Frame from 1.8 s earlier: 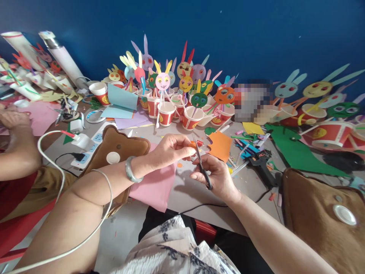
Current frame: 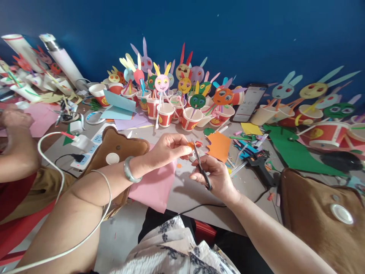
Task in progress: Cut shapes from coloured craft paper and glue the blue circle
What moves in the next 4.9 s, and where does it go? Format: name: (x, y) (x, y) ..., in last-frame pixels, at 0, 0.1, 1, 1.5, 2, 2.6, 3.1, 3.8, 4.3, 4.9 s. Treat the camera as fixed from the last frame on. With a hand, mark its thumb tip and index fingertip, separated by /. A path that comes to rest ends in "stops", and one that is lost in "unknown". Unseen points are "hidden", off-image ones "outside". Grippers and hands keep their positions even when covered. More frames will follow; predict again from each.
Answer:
left hand: (193, 149)/(188, 153) (193, 149)/(189, 153) (193, 150)/(190, 153) (193, 148)/(188, 152) (195, 148)/(191, 151) (195, 151)/(193, 153) (195, 150)/(190, 153) (191, 141)/(187, 150) (196, 149)/(191, 151) (195, 151)/(192, 153)

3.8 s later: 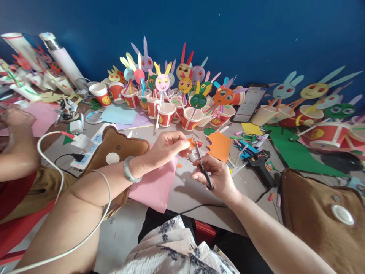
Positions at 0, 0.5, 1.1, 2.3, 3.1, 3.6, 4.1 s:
black-handled scissors: (202, 164) (202, 164) (202, 165) (202, 164) (202, 163) (219, 156) (217, 157)
small orange paper cutout: (190, 142) (192, 143) (192, 145) (191, 143) (191, 144) (194, 152) (196, 160)
left hand: (192, 142)/(188, 150) (197, 149)/(192, 151) (196, 151)/(192, 153) (195, 148)/(188, 150) (194, 147)/(188, 150) (197, 152)/(196, 163) (202, 162)/(192, 169)
right hand: (191, 175)/(195, 167) (189, 177)/(195, 167) (190, 176)/(195, 167) (191, 175)/(195, 167) (190, 174)/(195, 168) (197, 161)/(209, 153) (197, 161)/(208, 154)

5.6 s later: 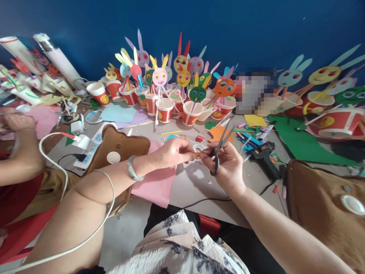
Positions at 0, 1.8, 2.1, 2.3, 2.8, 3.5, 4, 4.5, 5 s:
black-handled scissors: (217, 150) (195, 162) (205, 155) (220, 151) (221, 152) (215, 154) (214, 155) (212, 154) (210, 153)
small orange paper cutout: (197, 155) (185, 166) (184, 166) (184, 166) (184, 166) (184, 166) (186, 166) (186, 166) (194, 154)
left hand: (198, 157)/(191, 159) (176, 152)/(177, 157) (177, 151)/(176, 155) (177, 151)/(176, 156) (178, 151)/(178, 157) (180, 156)/(183, 160) (185, 163)/(186, 165) (185, 163)/(184, 166) (191, 153)/(192, 155)
right hand: (199, 155)/(208, 147) (187, 165)/(190, 159) (194, 157)/(198, 152) (202, 152)/(211, 147) (203, 152)/(211, 149) (201, 155)/(207, 149) (200, 156)/(206, 150) stops

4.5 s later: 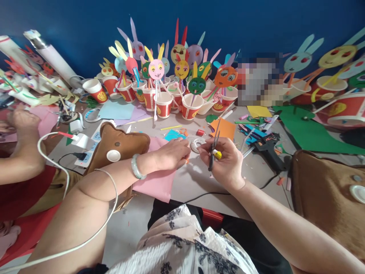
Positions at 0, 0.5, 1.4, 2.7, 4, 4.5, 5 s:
black-handled scissors: (213, 148) (211, 147) (223, 141) (203, 153) stops
small orange paper cutout: (187, 161) (194, 149) (199, 147) (195, 137) stops
left hand: (186, 158)/(185, 161) (192, 148)/(192, 149) (205, 153)/(199, 149) (197, 139)/(193, 140) stops
right hand: (200, 149)/(206, 143) (198, 150)/(205, 143) (202, 147)/(212, 138) (190, 163)/(194, 152) stops

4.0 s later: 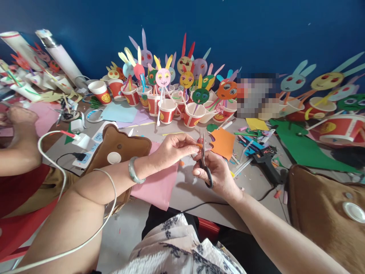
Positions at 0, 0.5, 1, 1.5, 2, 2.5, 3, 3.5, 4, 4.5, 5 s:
left hand: (200, 149)/(197, 149) (200, 148)/(198, 150) (200, 149)/(197, 149) (200, 148)/(197, 149) (199, 148)/(195, 149) (198, 147)/(195, 147) (197, 147)/(194, 147) (196, 145)/(194, 147) (195, 144)/(193, 146) (196, 142)/(194, 146) (201, 146)/(196, 150)

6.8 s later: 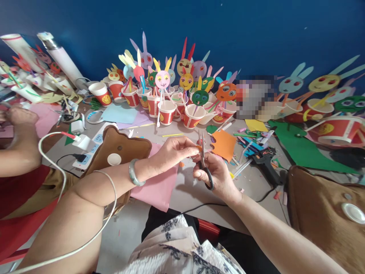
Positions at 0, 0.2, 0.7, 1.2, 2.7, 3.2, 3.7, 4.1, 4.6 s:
black-handled scissors: (204, 161) (204, 161) (203, 161) (202, 161) (203, 162) (203, 161) (204, 160) (221, 152) (218, 154)
left hand: (201, 150)/(197, 153) (200, 150)/(197, 153) (198, 150)/(195, 152) (198, 149)/(194, 151) (198, 150)/(194, 152) (197, 149)/(193, 151) (197, 148)/(194, 150) (198, 152)/(197, 157) (182, 170)/(178, 170)
right hand: (193, 172)/(194, 162) (193, 172)/(195, 163) (192, 173)/(195, 165) (191, 174)/(194, 164) (192, 174)/(194, 164) (192, 174)/(195, 164) (191, 172)/(197, 164) (202, 157)/(209, 150) (199, 156)/(209, 151)

